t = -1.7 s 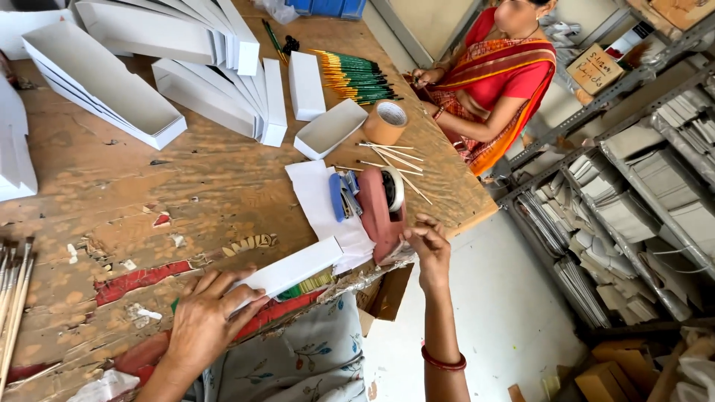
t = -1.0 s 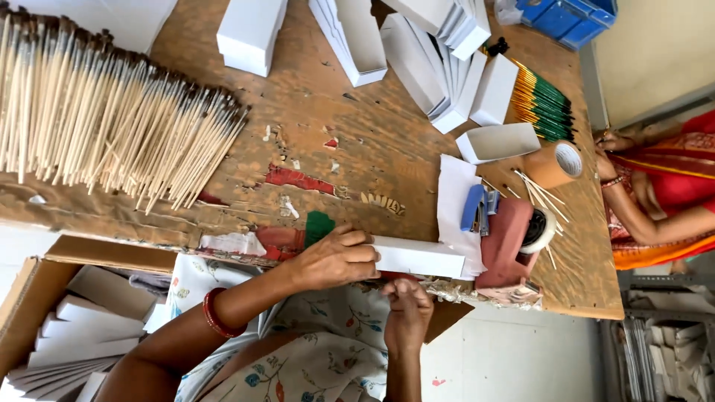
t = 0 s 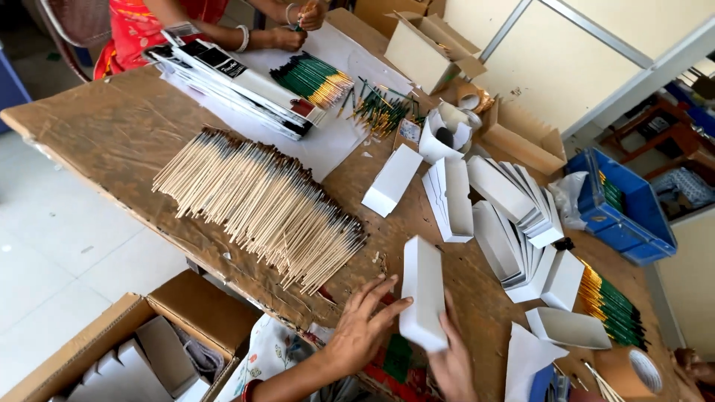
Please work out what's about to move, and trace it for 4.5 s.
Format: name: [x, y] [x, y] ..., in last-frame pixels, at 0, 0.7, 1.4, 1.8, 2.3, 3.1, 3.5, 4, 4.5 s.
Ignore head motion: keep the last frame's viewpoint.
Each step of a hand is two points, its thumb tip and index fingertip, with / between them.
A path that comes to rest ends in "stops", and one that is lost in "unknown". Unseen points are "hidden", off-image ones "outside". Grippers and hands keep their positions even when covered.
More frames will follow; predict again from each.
closed white cardboard box: [422, 293] [396, 193] stops
bubble wrap sheet: hidden [182, 371] [185, 372] outside outside [402, 393] [422, 394] [405, 346] [425, 350]
open white box tray: [499, 190] [499, 190] [499, 190] [499, 190] [499, 190] [535, 241] [429, 347] stops
left hand: [390, 324]/[409, 303] [226, 352]/[220, 342] [180, 361]/[179, 365] [158, 370]/[171, 353] outside [400, 383]/[415, 381] [427, 366]/[447, 357] [390, 315]/[399, 301] [408, 334]/[423, 296]
right hand: [442, 316]/[444, 293] [396, 246]/[413, 218] unknown

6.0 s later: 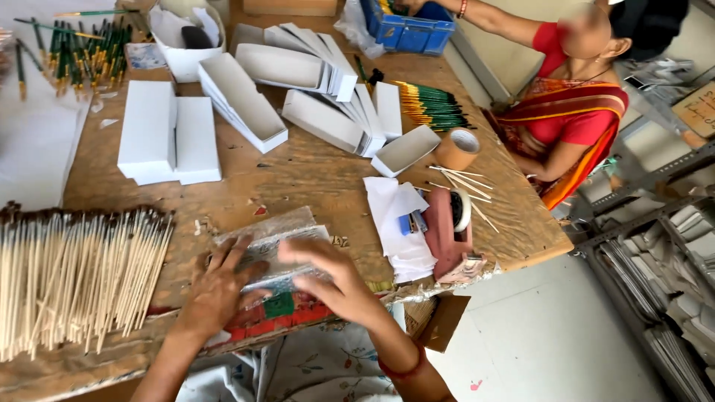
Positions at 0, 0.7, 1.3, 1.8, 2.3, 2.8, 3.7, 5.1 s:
bubble wrap sheet: [281, 257] [279, 264] [259, 270] [271, 271] [268, 265] [273, 289] [253, 255] [180, 247]
open white box tray: [279, 255] [292, 264] [283, 267] [292, 271] [283, 272] [284, 274] [270, 262] [197, 234]
white paper sheet: [393, 218] [377, 202] [375, 197] [288, 272] [277, 272] [287, 264] [273, 255] [203, 219]
left hand: [267, 298]/[267, 266] [283, 299]/[280, 275] [267, 274]/[263, 258] [264, 270]/[256, 270] [249, 268]/[244, 261] [245, 277]/[234, 273] [279, 287]/[273, 262] [113, 224]/[96, 225]
right hand: [305, 284]/[286, 259] [383, 214]/[374, 203] [368, 210]/[367, 202] [294, 297]/[285, 273] [298, 307]/[281, 284] [320, 292]/[320, 262] [293, 238]/[278, 221] [236, 217]/[217, 220]

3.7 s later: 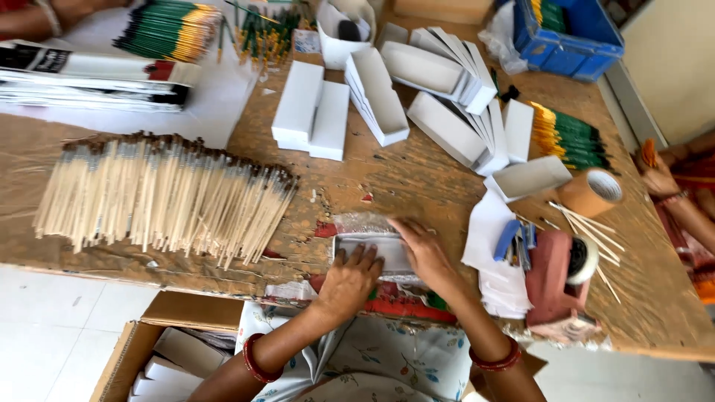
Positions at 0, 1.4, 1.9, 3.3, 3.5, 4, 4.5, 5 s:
bubble wrap sheet: [374, 243] [317, 237] [351, 197] stops
open white box tray: [378, 256] [326, 224] [350, 206] stops
white paper sheet: [378, 251] [333, 202] [350, 205] hidden hidden hidden hidden hidden
bunch of wooden paintbrushes: hidden [260, 204] [315, 179] [324, 205] [322, 204] stops
left hand: [373, 282]/[374, 258] [263, 189]/[253, 186] [331, 196]/[320, 179] [339, 227]/[340, 209] [337, 226]/[339, 210] [331, 223]/[329, 202] stops
right hand: [400, 241]/[391, 223] [358, 208]/[344, 207] [371, 201]/[376, 179] [344, 205]/[339, 194] [339, 207]/[335, 197] [341, 207]/[337, 197] [342, 206]/[339, 197] [349, 203]/[345, 196]

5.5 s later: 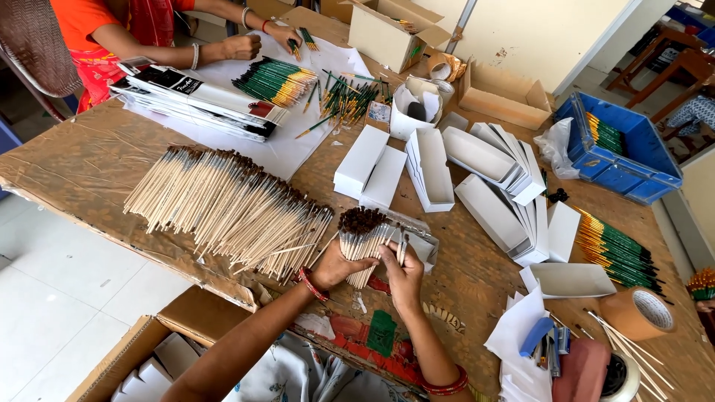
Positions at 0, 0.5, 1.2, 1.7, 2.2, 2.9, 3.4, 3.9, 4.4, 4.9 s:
bunch of wooden paintbrushes: [362, 242] [362, 244] [359, 245] [360, 245] [359, 246] [361, 245] [361, 245] [344, 236] [369, 246] [366, 246]
small bunch of wooden paintbrushes: [401, 250] [403, 252] [402, 260] [401, 259] [402, 260] [403, 260] [402, 259] [383, 292] [389, 234] [392, 238]
right hand: [387, 250]/[387, 242] [386, 251]/[384, 243] [396, 247]/[393, 240] [388, 251]/[386, 244] [395, 248]/[393, 242] [390, 251]/[393, 239] [388, 252]/[389, 246] [369, 289]/[367, 292] [397, 243]/[392, 220] [385, 248]/[387, 236]

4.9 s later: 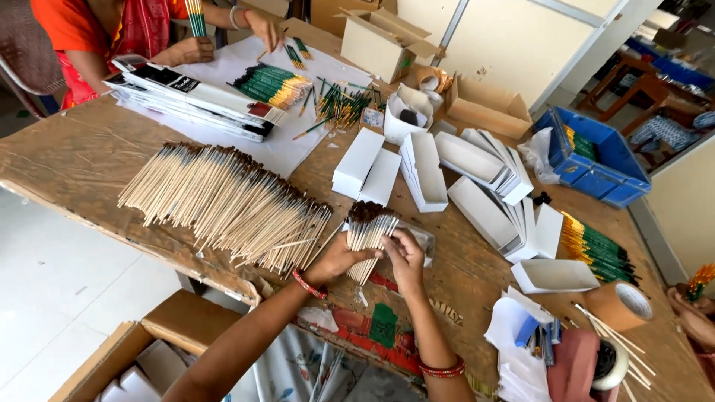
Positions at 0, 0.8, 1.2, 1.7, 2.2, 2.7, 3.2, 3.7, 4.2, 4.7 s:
right hand: [386, 240]/[387, 228] [405, 236]/[398, 231] [401, 237]/[395, 233] [391, 241]/[389, 234] [396, 241]/[390, 237] [387, 245]/[387, 239] [398, 241]/[392, 238] [388, 244]/[387, 238] [389, 244]/[394, 236] [397, 243]/[400, 229]

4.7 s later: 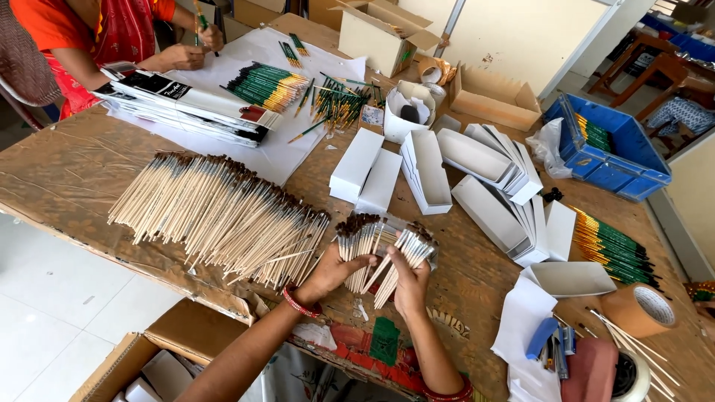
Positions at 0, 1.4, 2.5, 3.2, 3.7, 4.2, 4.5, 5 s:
bunch of wooden paintbrushes: [356, 248] [360, 243] [373, 247] [370, 251] stops
small bunch of wooden paintbrushes: [403, 259] [414, 270] hidden hidden hidden hidden hidden hidden
right hand: [394, 251]/[398, 237] [392, 269]/[392, 266] [395, 238]/[391, 230] [396, 244]/[391, 236] [394, 246]/[392, 238] [402, 246]/[397, 239] [391, 251]/[392, 238] [394, 250]/[394, 242]

